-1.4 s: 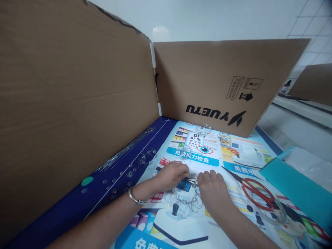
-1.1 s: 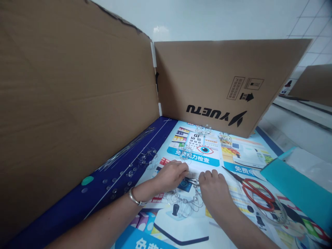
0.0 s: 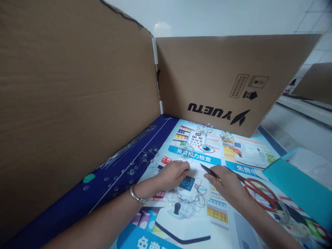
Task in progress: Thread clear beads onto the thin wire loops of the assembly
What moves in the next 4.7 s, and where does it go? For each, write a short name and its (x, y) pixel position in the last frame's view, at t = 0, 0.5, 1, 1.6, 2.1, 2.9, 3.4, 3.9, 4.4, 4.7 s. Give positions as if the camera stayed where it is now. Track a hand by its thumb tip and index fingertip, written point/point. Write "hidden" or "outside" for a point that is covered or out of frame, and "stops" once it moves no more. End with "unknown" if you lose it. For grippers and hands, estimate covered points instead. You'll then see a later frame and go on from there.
small metal pliers: (212, 173) (206, 179) (210, 178) (200, 183) stops
right hand: (208, 174)/(210, 176) (203, 184)/(201, 177) (206, 181)/(204, 175) (200, 188)/(206, 183) (200, 187)/(206, 184) (199, 187)/(207, 185) stops

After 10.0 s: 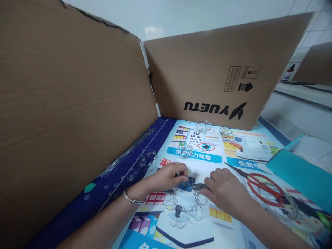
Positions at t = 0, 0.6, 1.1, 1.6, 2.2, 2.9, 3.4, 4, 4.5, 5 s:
right hand: (202, 190)/(211, 188) (199, 191)/(205, 190) (198, 191)/(205, 190) (198, 189)/(205, 190) (198, 189)/(204, 189) (198, 188)/(206, 188) (198, 189)/(205, 189) (199, 186)/(205, 188) stops

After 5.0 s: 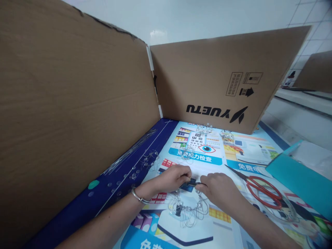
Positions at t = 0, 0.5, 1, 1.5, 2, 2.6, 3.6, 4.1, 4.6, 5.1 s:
small metal pliers: (198, 184) (198, 184) (200, 188) (200, 188) (199, 188) (196, 189) (203, 187) (202, 190) stops
beaded wire loop assembly: (188, 205) (189, 204) (187, 206) (187, 206) (187, 207) (187, 208) (185, 210) (185, 211) stops
left hand: (187, 177)/(188, 181) (187, 177)/(189, 181) (189, 178)/(188, 182) (189, 179)/(188, 182) (189, 179)/(188, 181) (188, 180)/(189, 183) (191, 185)/(191, 189) (192, 187)/(191, 190) stops
right hand: (200, 184)/(206, 187) (200, 185)/(207, 187) (201, 191)/(208, 192) (201, 191)/(208, 192) (200, 191)/(206, 192) (201, 191)/(204, 192) (204, 189)/(212, 192) (203, 193)/(210, 192) (203, 192)/(211, 192) (201, 195)/(208, 194)

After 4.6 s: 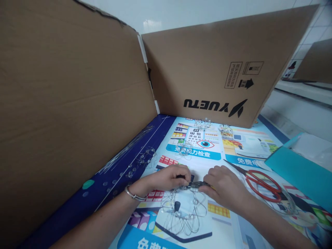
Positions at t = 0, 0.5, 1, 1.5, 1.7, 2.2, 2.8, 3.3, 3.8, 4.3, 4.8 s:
small metal pliers: (200, 185) (200, 187) (201, 186) (200, 187) (200, 187) (200, 187) (201, 184) (199, 189) (198, 190) (194, 192) (199, 190)
right hand: (201, 188)/(209, 187) (200, 191)/(207, 189) (202, 189)/(209, 190) (201, 189)/(208, 190) (202, 189)/(208, 190) (201, 188)/(209, 191) (203, 186)/(211, 186) (201, 192)/(208, 194) (201, 193)/(206, 194) (196, 194)/(201, 195) (202, 193)/(207, 194)

